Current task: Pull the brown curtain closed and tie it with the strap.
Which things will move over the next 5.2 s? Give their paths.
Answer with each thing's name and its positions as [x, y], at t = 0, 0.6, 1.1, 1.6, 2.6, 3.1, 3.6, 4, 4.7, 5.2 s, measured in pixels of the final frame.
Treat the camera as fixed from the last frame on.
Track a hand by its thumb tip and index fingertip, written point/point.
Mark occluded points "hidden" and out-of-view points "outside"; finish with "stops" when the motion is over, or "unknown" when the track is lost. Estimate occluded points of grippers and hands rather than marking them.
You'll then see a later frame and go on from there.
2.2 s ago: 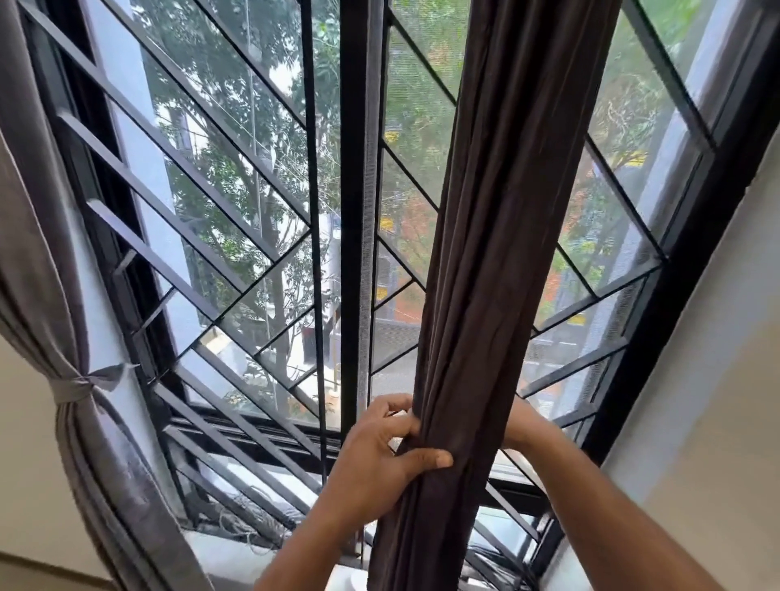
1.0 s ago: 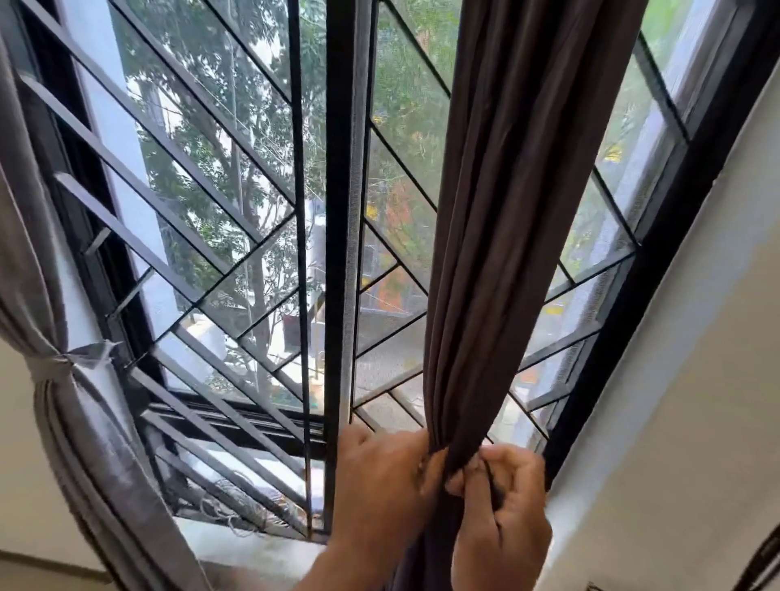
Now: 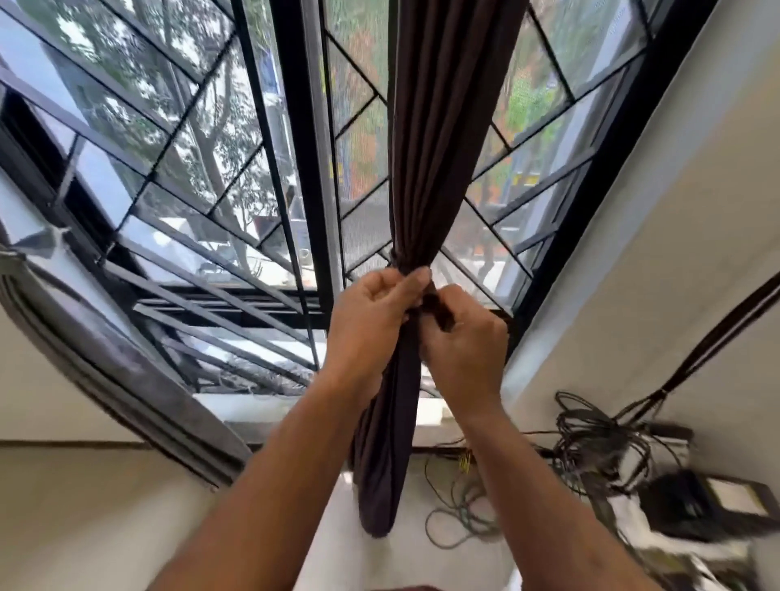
brown curtain: [424, 213] [457, 200] [486, 183] [496, 124] [496, 51] [463, 86] [466, 108] [463, 119] [445, 120] [451, 102]
brown curtain strap: [420, 299] [421, 273] [407, 248] hidden hidden hidden hidden hidden [385, 214] [383, 216]
left hand: [429, 273]/[422, 293] [424, 316]/[428, 302] [412, 268]/[433, 268] [400, 243]/[406, 234] [364, 182]/[353, 184] [427, 212]/[415, 197] [424, 244]/[424, 232] [411, 240]/[412, 222] [413, 240]/[417, 227] [419, 243]/[423, 234]
right hand: [427, 306]/[427, 311] [424, 312]/[408, 320] [494, 236]/[467, 250] [613, 219]/[572, 181] [540, 226]/[530, 205] [465, 239]/[471, 223] [471, 252]/[466, 232] [440, 265]/[455, 243] [441, 255]/[437, 237] [443, 265]/[442, 254]

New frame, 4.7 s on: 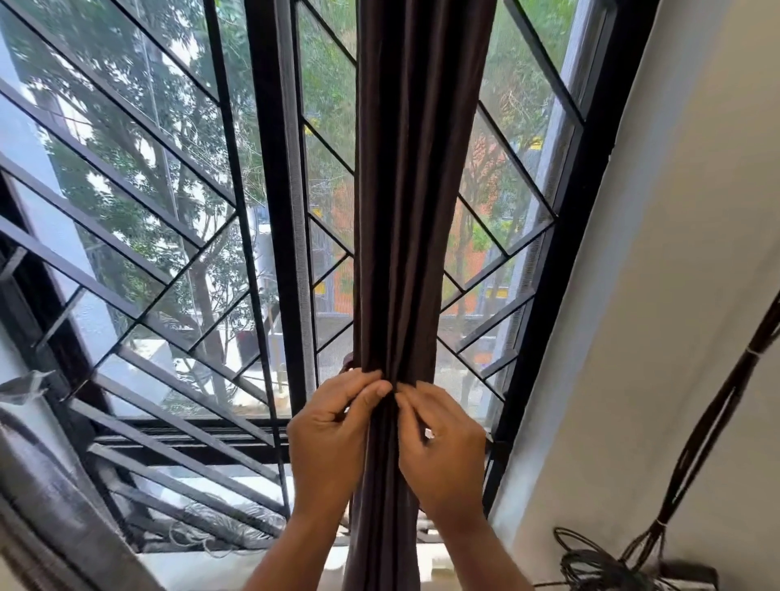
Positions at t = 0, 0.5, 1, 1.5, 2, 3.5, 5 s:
brown curtain: [400, 286] [403, 274] [406, 291] [400, 298] [363, 288] [476, 261] [403, 263]
brown curtain strap: [351, 363] [350, 365] [342, 385] hidden hidden [350, 400] [317, 371]
left hand: [377, 386]/[380, 374] [383, 388]/[386, 381] [390, 416]/[382, 381] [395, 413]/[352, 373] [338, 400]/[326, 383] [388, 410]/[380, 393] [400, 403]/[385, 386]
right hand: [404, 398]/[399, 381] [407, 407]/[404, 399] [391, 431]/[390, 421] [377, 454]/[389, 431] [385, 383]/[402, 374] [450, 388]/[449, 393] unknown

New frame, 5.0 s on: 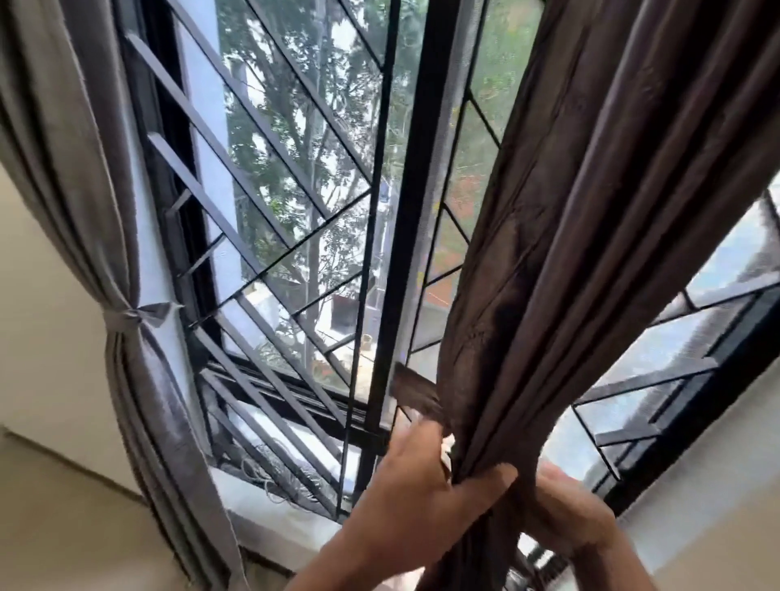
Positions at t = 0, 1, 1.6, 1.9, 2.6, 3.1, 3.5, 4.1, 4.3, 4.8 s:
brown curtain: [561, 292] [517, 324] [580, 368] [620, 399] [651, 445] [651, 449] [609, 431] [582, 422] [586, 397] [564, 381]
brown curtain strap: [418, 392] [421, 479] [500, 537] [554, 548] outside outside [513, 584] [509, 551] [506, 509] [509, 482]
left hand: [514, 473]/[494, 438] [461, 444]/[434, 454] [507, 524]/[520, 524] outside outside outside outside outside outside [511, 565]/[497, 566]

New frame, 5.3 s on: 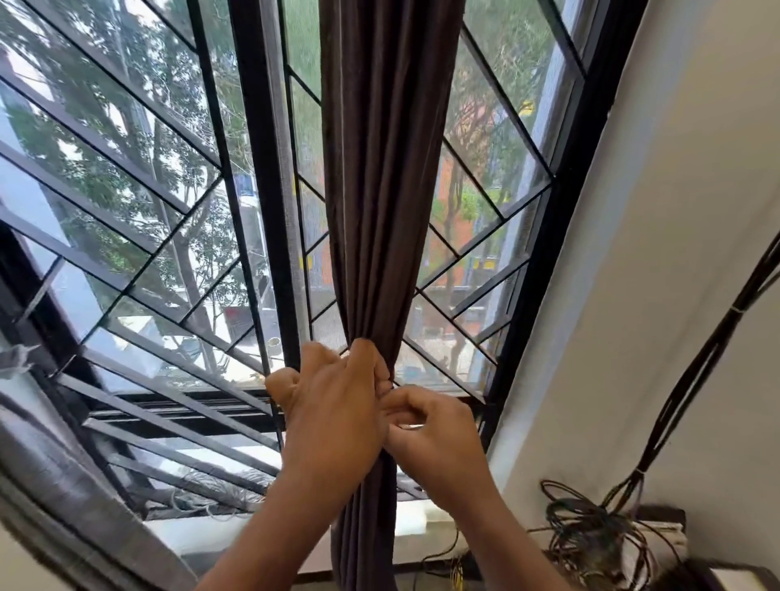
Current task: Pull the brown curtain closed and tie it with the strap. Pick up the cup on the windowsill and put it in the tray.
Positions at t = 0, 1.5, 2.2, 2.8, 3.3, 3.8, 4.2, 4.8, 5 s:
brown curtain: [378, 268] [423, 266] [454, 506] [454, 506] [454, 506] [454, 506] [454, 506] hidden hidden
brown curtain strap: [388, 396] [415, 365] [502, 320] [502, 320] [502, 320] [502, 320] [502, 320] hidden hidden
small white bowl: hidden [332, 512] [332, 512] [332, 512] [338, 509] [323, 525] [250, 496] outside outside
white patterned cup: hidden hidden [360, 513] [360, 513] [362, 515] [359, 522] [306, 457] outside outside
left hand: [376, 381]/[379, 374] [406, 369]/[394, 365] [341, 495]/[341, 499] [325, 548]/[324, 528] [346, 525]/[337, 518] [339, 548]/[331, 556] [288, 523]/[261, 537] outside unknown
right hand: [375, 423]/[371, 416] [389, 412]/[389, 359] [454, 471]/[448, 512] [357, 526]/[353, 512] [366, 524]/[361, 520] [366, 544]/[366, 544] [298, 495]/[312, 483] outside outside

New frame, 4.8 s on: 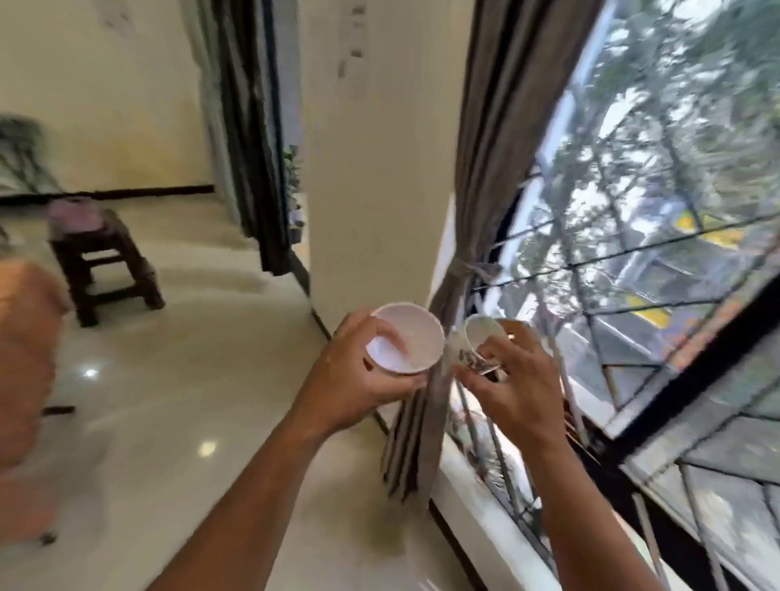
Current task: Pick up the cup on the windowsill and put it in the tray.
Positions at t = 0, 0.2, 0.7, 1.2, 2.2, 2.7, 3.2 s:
small white bowl: [405, 339] [292, 313] outside outside outside outside outside
white patterned cup: [483, 344] [371, 303] [100, 360] outside outside outside outside
left hand: [425, 380]/[401, 345] [324, 352]/[273, 274] [90, 442]/outside outside unknown
right hand: [454, 369]/[471, 363] [350, 330]/[376, 306] [94, 413]/[67, 334] outside outside outside outside

